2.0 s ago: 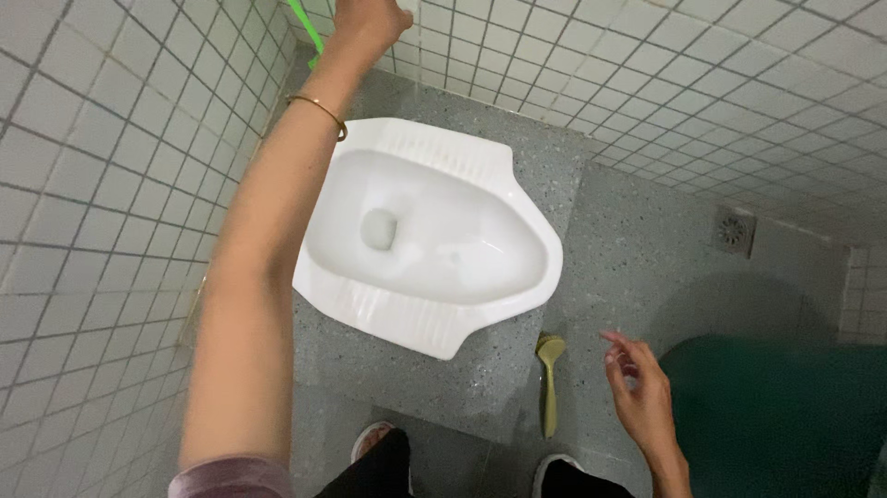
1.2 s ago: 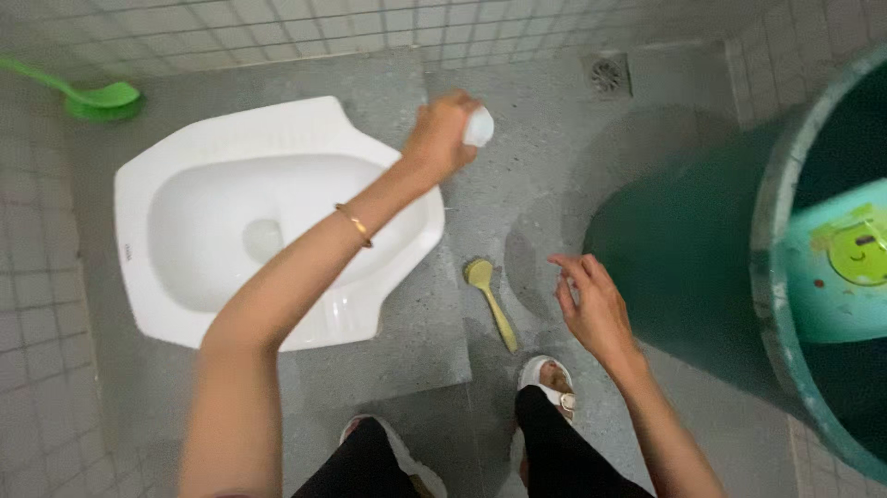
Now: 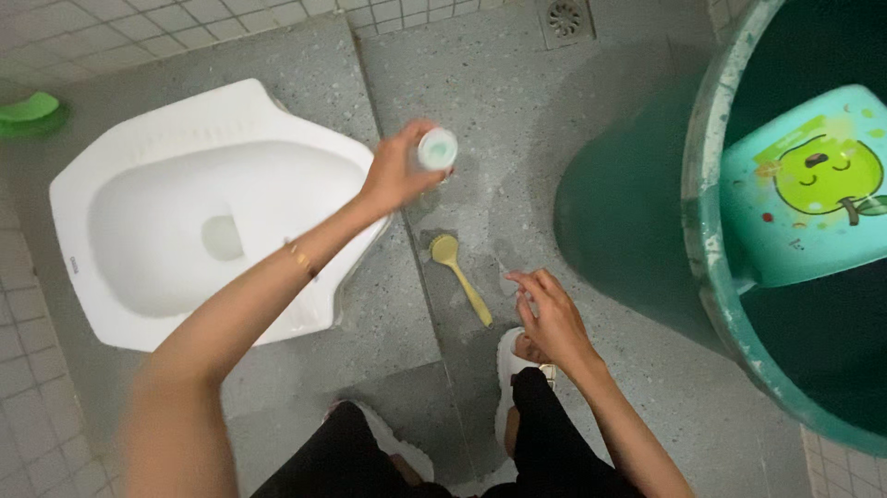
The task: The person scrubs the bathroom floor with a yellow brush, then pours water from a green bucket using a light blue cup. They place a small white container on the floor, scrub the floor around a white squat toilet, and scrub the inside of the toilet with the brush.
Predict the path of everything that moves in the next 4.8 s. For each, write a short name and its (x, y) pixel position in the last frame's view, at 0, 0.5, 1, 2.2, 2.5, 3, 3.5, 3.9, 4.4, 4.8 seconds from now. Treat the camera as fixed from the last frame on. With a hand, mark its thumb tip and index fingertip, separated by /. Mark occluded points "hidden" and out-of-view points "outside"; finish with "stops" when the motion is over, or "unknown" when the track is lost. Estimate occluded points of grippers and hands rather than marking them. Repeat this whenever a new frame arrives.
yellow scrub brush: (460, 275) (460, 275) (462, 269) (408, 300) (411, 290) (403, 277) (392, 295) (397, 342) (444, 292) (450, 275)
small white container: (435, 149) (393, 318) (390, 312) (256, 465) (269, 476) (254, 463) (247, 471) stops
left hand: (446, 176)/(435, 135) (397, 332)/(390, 301) (391, 332)/(386, 297) (275, 461)/(238, 463) (286, 469)/(254, 473) (266, 459)/(238, 461) (267, 462)/(217, 468) (293, 419)/(266, 404) (332, 398)/(323, 375) (354, 384)/(346, 360)
right hand: (519, 299)/(507, 276) (486, 299)/(501, 295) (471, 296)/(477, 276) (420, 314)/(431, 307) (421, 316)/(431, 309) (417, 286)/(429, 281) (407, 303)/(415, 292) (412, 333)/(422, 320) (467, 311)/(474, 301) (480, 303)/(481, 286)

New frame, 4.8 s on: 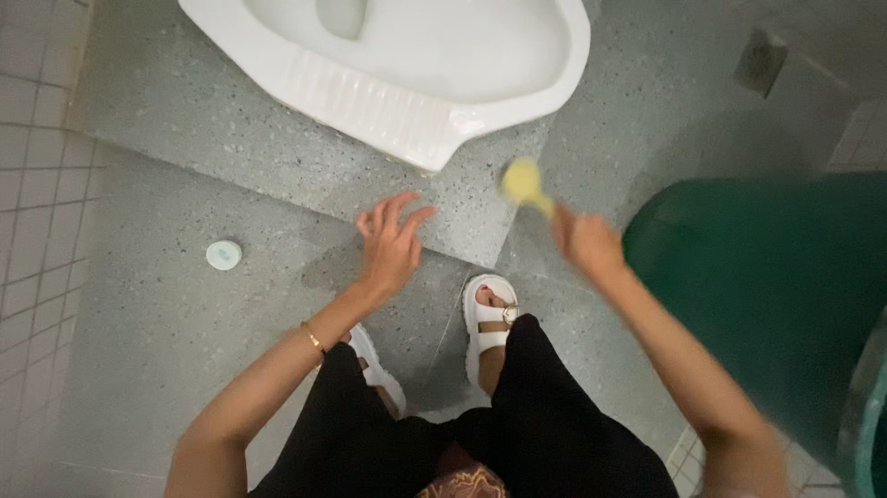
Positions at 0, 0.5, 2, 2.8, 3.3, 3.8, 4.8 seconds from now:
yellow scrub brush: (543, 203) (559, 166) (319, 130) (334, 171) (273, 174) (383, 218) (337, 209)
left hand: (413, 239)/(431, 212) (414, 233)/(435, 207) (280, 229)/(279, 199) (260, 229)/(258, 198) (240, 234)/(233, 203) (239, 236)/(233, 206) (242, 241)/(244, 214)
right hand: (552, 244)/(557, 231) (565, 199)/(570, 184) (341, 147)/(351, 138) (358, 184)/(355, 168) (312, 187)/(296, 164) (400, 224)/(388, 202) (370, 210)/(364, 182)

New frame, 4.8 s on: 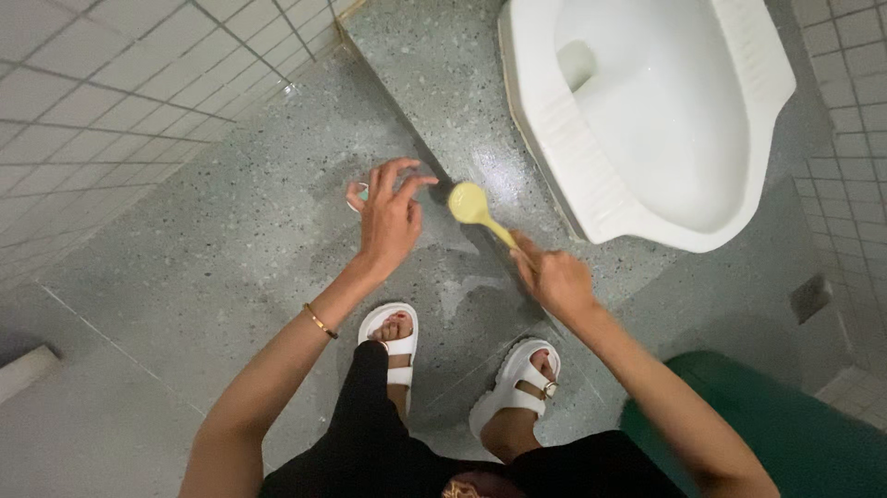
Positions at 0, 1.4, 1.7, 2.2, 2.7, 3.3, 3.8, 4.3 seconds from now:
yellow scrub brush: (492, 225) (529, 238) (547, 235) (563, 288) (583, 303) (498, 85) (505, 211) (447, 127)
left hand: (409, 205)/(432, 187) (442, 213)/(461, 207) (448, 212)/(466, 208) (447, 213)/(465, 208) (447, 206)/(466, 202) (422, 203)/(441, 196) (397, 192)/(413, 185) (379, 196)/(395, 187)
right hand: (524, 244)/(528, 219) (540, 267)/(545, 248) (548, 270)/(555, 253) (575, 311)/(582, 293) (595, 330)/(602, 312) (510, 103)/(521, 108) (517, 217)/(525, 203) (461, 135)/(475, 134)

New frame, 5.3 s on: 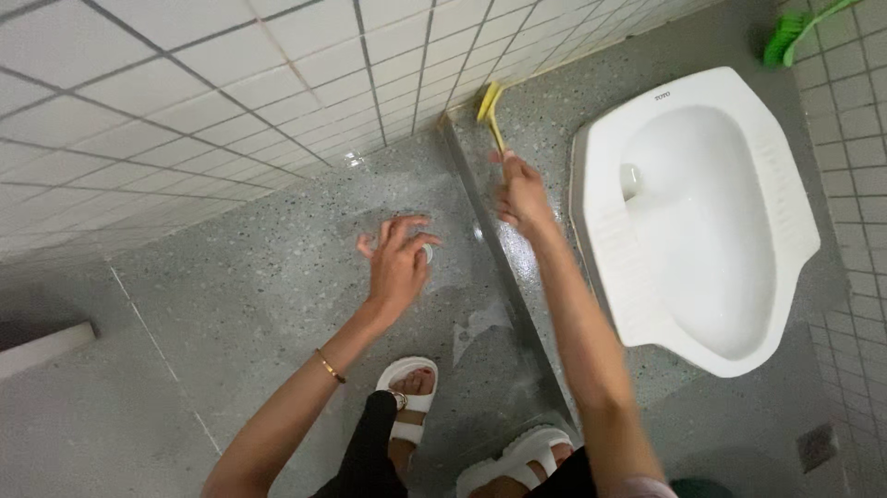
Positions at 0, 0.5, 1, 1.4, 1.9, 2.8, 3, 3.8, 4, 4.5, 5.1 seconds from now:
yellow scrub brush: (496, 130) (468, 126) (460, 153) (596, 110) (504, 146) (502, 140) (514, 249) (555, 169) (558, 177) (612, 237) (620, 181)
left hand: (420, 255)/(436, 250) (418, 253)/(433, 248) (403, 255)/(420, 251) (408, 252)/(423, 248) (420, 238)/(436, 233) (429, 243)/(445, 238) (429, 244)/(445, 238) (449, 250)/(465, 248) (452, 255)/(469, 250) (454, 255)/(467, 253) (468, 261)/(485, 259)
right hand: (505, 152)/(485, 159) (476, 154)/(447, 161) (486, 173)/(477, 167) (581, 123)/(587, 133) (553, 126)/(556, 137) (517, 158)/(516, 147) (532, 264)/(533, 241) (553, 183)/(558, 186) (559, 199)/(564, 188) (618, 252)/(622, 241) (628, 191)/(626, 193)

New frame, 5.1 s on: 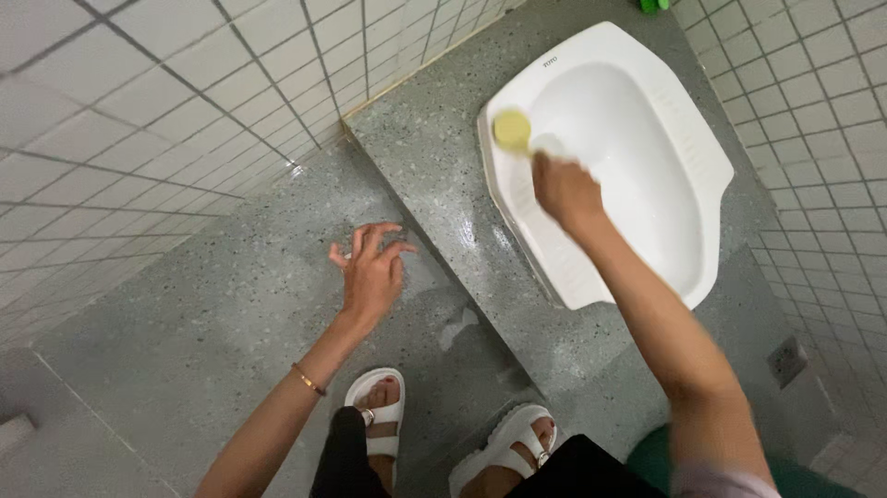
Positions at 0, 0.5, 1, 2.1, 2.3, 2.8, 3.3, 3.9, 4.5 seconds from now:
yellow scrub brush: (528, 151) (548, 239) (550, 273) (605, 333) (596, 315) (562, 267) (553, 211) (631, 275) (616, 271)
light blue water scoop: hidden hidden hidden outside outside outside outside (736, 384) (713, 371)
left hand: (395, 260)/(412, 254) (405, 260)/(419, 256) (522, 318)/(530, 310) (609, 347)/(604, 361) (599, 329)/(591, 340) (552, 290)/(535, 288) (544, 225)/(535, 214) (637, 293)/(634, 293) (615, 290)/(618, 293)
right hand: (536, 159)/(537, 162) (554, 253)/(554, 233) (561, 294)/(561, 275) outside outside outside outside (734, 439)/(726, 458) (706, 418)/(699, 447)

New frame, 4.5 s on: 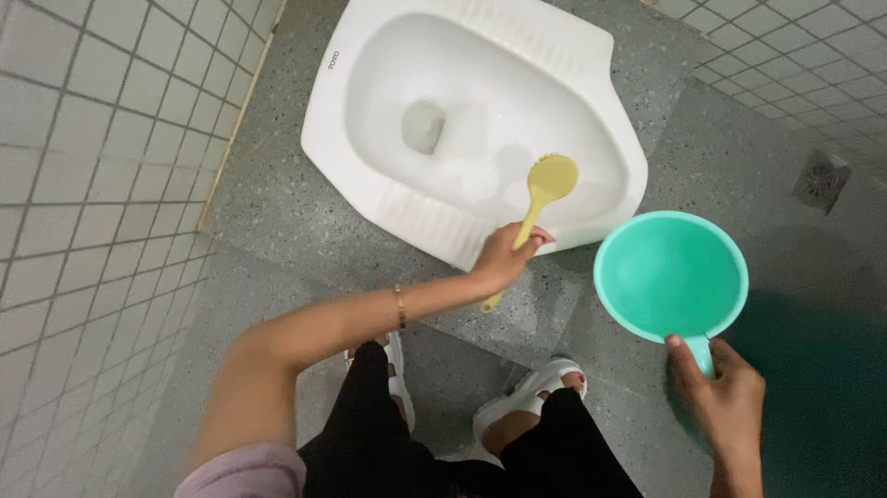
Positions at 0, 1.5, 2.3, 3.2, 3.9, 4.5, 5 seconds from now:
yellow scrub brush: (532, 219) (494, 206) (529, 214) (510, 180) (491, 167) (471, 122) (492, 192)
left hand: (537, 240)/(546, 239) (501, 216)/(515, 229) (543, 237)/(554, 214) (467, 245)/(485, 225) (458, 237)/(478, 217) (456, 235)/(474, 218) (444, 230)/(463, 213)
right hand: (674, 337)/(683, 367) (871, 301)/outside (523, 270)/(539, 221) (522, 184)/(529, 195) (514, 160)/(517, 164) (487, 125)/(489, 123) (513, 182)/(523, 186)

